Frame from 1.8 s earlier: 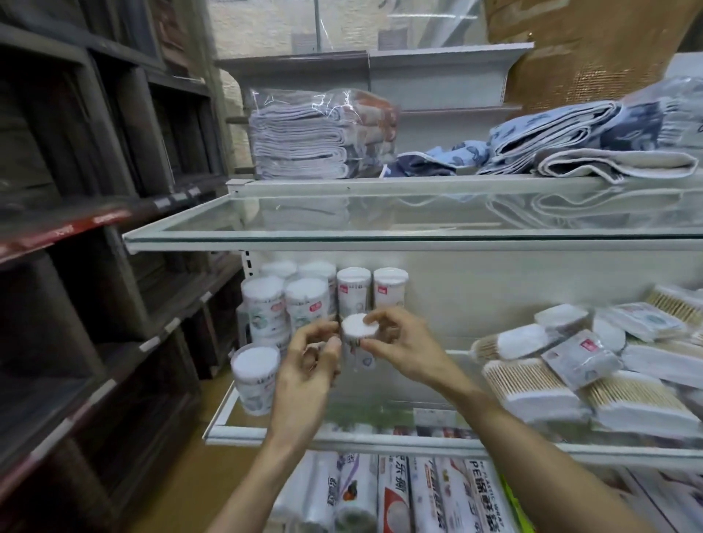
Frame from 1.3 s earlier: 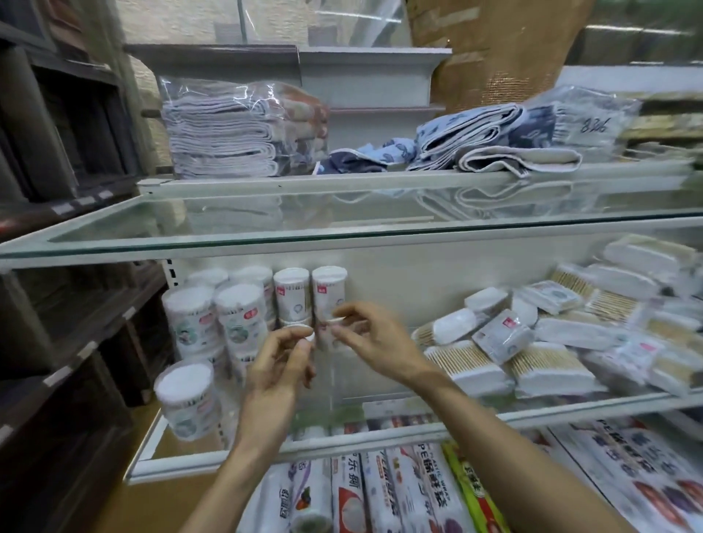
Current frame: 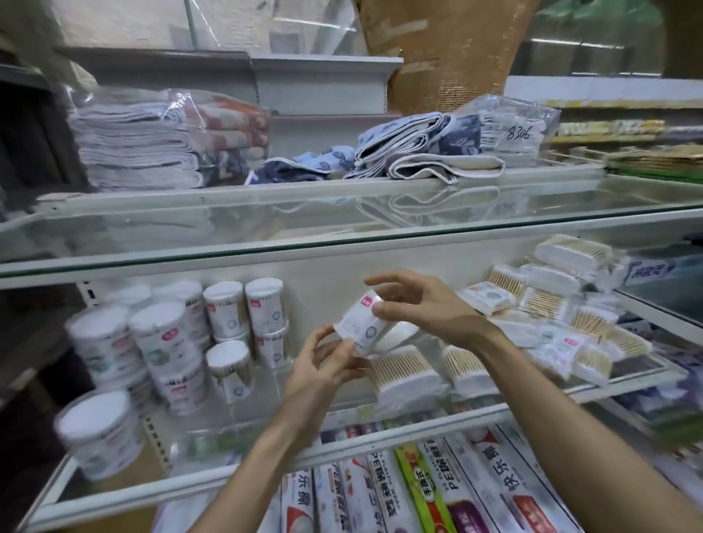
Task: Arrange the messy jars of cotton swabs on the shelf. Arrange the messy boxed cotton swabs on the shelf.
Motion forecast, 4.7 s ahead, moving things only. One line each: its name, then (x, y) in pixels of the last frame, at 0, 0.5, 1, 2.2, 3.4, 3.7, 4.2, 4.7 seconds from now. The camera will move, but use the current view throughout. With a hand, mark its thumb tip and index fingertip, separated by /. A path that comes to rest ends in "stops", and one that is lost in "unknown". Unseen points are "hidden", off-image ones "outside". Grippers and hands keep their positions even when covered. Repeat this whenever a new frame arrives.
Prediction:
small round cotton swab jar: (364, 321) (322, 326) (259, 322) (216, 327) stops
rectangular cotton swab pack: (395, 336) (395, 336) (395, 336) (395, 336) (416, 326) (397, 320) (364, 299) (346, 310)
left hand: (358, 341)/(346, 328) (299, 339)/(321, 349) (229, 363)/(246, 373) (317, 350)/(328, 358) (420, 341)/(401, 308) (393, 309)/(386, 299) (338, 278)/(345, 275) (331, 325)/(320, 292)
right hand: (376, 306)/(367, 283) (330, 300)/(320, 301) (268, 312)/(265, 297) (375, 325)/(370, 322) (457, 294)/(451, 289) (455, 293)/(448, 289) (405, 294)/(401, 287) (361, 309)/(357, 293)

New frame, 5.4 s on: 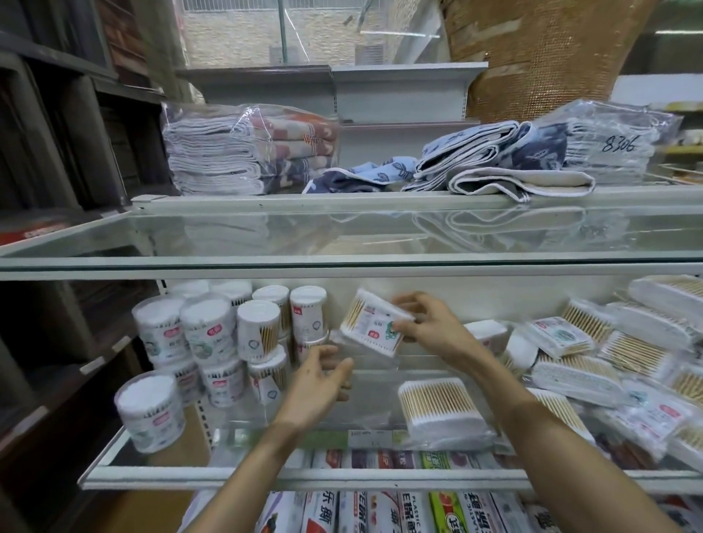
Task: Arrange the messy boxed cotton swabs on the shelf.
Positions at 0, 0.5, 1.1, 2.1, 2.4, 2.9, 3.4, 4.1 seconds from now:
rectangular cotton swab pack: (376, 322) (387, 306) (377, 333) (368, 333) stops
rectangular cotton swab pack: (442, 411) (442, 411) (442, 411) (423, 376) (391, 349) (372, 354) (361, 358) (366, 361)
left hand: (350, 358)/(341, 347) (371, 316)/(363, 303) (346, 330)/(340, 304) (417, 383)/(411, 363) (356, 317)/(382, 345) (351, 347)/(342, 348) (345, 367)/(342, 353) (343, 367)/(333, 339)
right hand: (396, 326)/(394, 304) (407, 317)/(412, 297) (392, 331)/(390, 312) (424, 311)/(421, 302) (422, 342)/(415, 321) (391, 353)/(394, 348) (377, 356)/(383, 344) (382, 359)/(393, 330)

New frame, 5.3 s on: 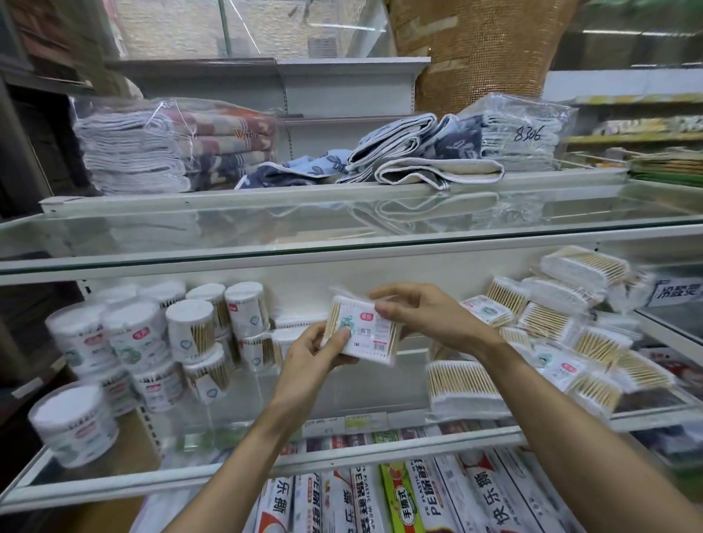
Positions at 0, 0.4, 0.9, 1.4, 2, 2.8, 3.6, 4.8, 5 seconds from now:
rectangular cotton swab pack: (364, 329) (323, 349) (300, 368) (307, 352) stops
rectangular cotton swab pack: (465, 389) (465, 389) (465, 389) (465, 389) (425, 336) (348, 314) (298, 398) (303, 381) (303, 381)
left hand: (349, 333)/(348, 324) (315, 357)/(306, 341) (294, 376)/(277, 354) (422, 390)/(413, 347) (413, 353)/(399, 320) (316, 306)/(322, 295) (272, 395)/(274, 384) (411, 334)/(405, 311) (460, 336)/(435, 310)
right hand: (376, 306)/(368, 297) (346, 351)/(346, 329) (318, 369)/(323, 332) (439, 292)/(439, 285) (447, 309)/(437, 300) (371, 300)/(360, 301) (313, 401)/(327, 375) (478, 315)/(478, 311) (504, 310)/(504, 305)

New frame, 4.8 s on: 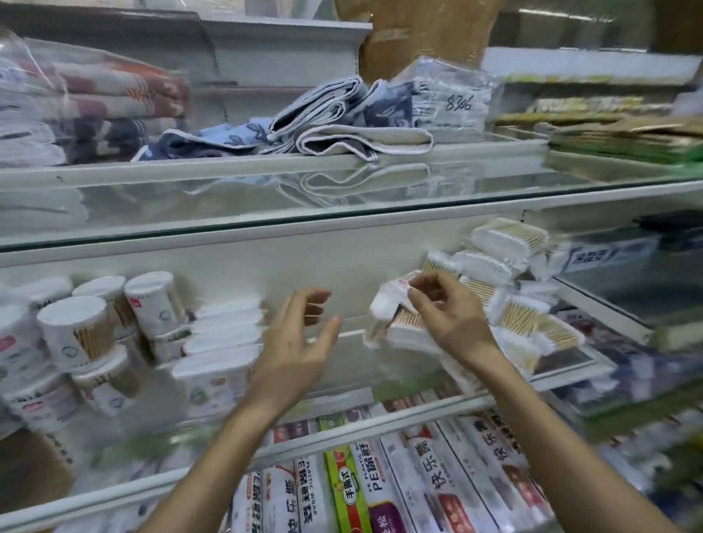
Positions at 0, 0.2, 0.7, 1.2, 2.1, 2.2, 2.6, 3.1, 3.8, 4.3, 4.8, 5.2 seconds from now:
rectangular cotton swab pack: (382, 311) (387, 303) (354, 291) (332, 289) (230, 275) (228, 279) (225, 284) (224, 272) stops
rectangular cotton swab pack: (414, 334) (414, 334) (414, 334) (414, 334) (414, 334) (414, 334) (414, 334) (414, 334) (421, 309) (378, 300) (296, 292) (222, 287)
left hand: (339, 317)/(333, 294) (394, 314)/(371, 289) (330, 278)/(333, 272) (302, 272)/(306, 268) (206, 269)/(210, 278) (200, 275)/(199, 276) (200, 288)/(193, 266) (312, 300)/(322, 293) (396, 316)/(389, 293) (349, 288)/(349, 282) (263, 284)/(256, 269) (187, 290)/(186, 278)
right hand: (410, 292)/(411, 288) (435, 285)/(435, 281) (405, 282)/(405, 278) (356, 285)/(353, 270) (245, 270)/(250, 272) (239, 278)/(250, 283) (245, 284)/(261, 268) (364, 280)/(360, 282) (436, 329)/(434, 294) (410, 280)/(399, 295) (318, 289)/(317, 276) (237, 283)/(250, 270)

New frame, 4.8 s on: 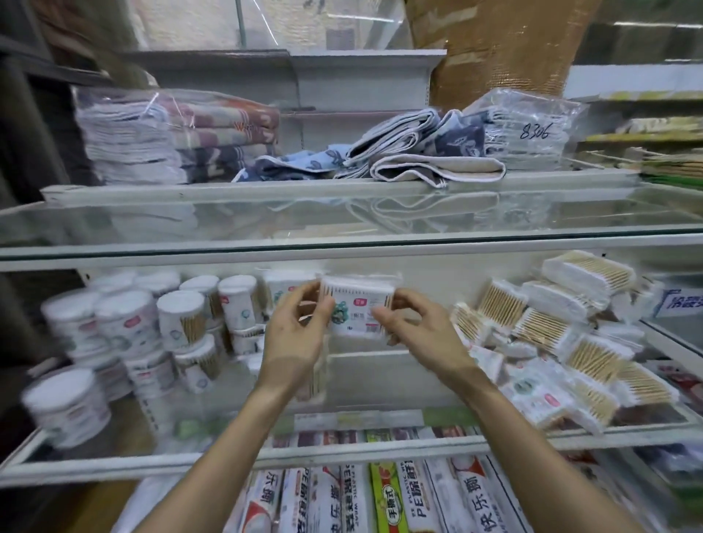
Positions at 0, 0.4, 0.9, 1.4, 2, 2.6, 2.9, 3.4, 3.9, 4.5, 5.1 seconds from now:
rectangular cotton swab pack: (357, 307) (292, 295) (286, 306) (287, 295) stops
rectangular cotton swab pack: (589, 275) (589, 275) (589, 275) (589, 275) (580, 273) (586, 268) (466, 299) (422, 306) (296, 304) (285, 319) (283, 314)
left hand: (329, 296)/(323, 282) (264, 295)/(264, 284) (260, 303)/(250, 282) (348, 305)/(359, 301) (445, 312)/(458, 310) (436, 306)/(447, 299) (446, 304)/(439, 272) (403, 294)/(399, 287) (271, 294)/(264, 284) (264, 315)/(256, 299) (368, 322)/(378, 315)
right hand: (377, 306)/(377, 294) (305, 293)/(317, 282) (300, 304)/(319, 285) (383, 295)/(385, 308) (577, 276)/(604, 258) (568, 264)/(590, 267) (492, 282)/(485, 294) (455, 295)/(442, 297) (316, 304)/(318, 291) (303, 321)/(314, 300) (411, 312)/(410, 306)

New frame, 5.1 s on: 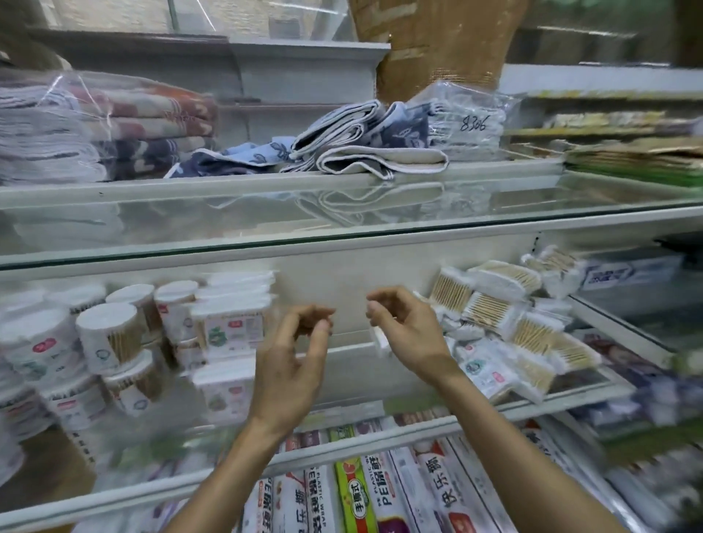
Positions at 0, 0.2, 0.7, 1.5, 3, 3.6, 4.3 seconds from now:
rectangular cotton swab pack: (504, 279) (504, 279) (506, 277) (419, 309) (307, 298) (235, 341) (226, 343)
left hand: (326, 319)/(336, 311) (371, 319)/(382, 311) (397, 317)/(411, 307) (412, 314)/(406, 273) (279, 306)/(268, 287) (200, 353)/(195, 330) (164, 350)/(147, 326)
right hand: (370, 305)/(368, 299) (429, 300)/(425, 297) (495, 288)/(515, 259) (436, 276)/(419, 296) (335, 305)/(331, 292) (257, 354)/(265, 335) (267, 345)/(281, 317)

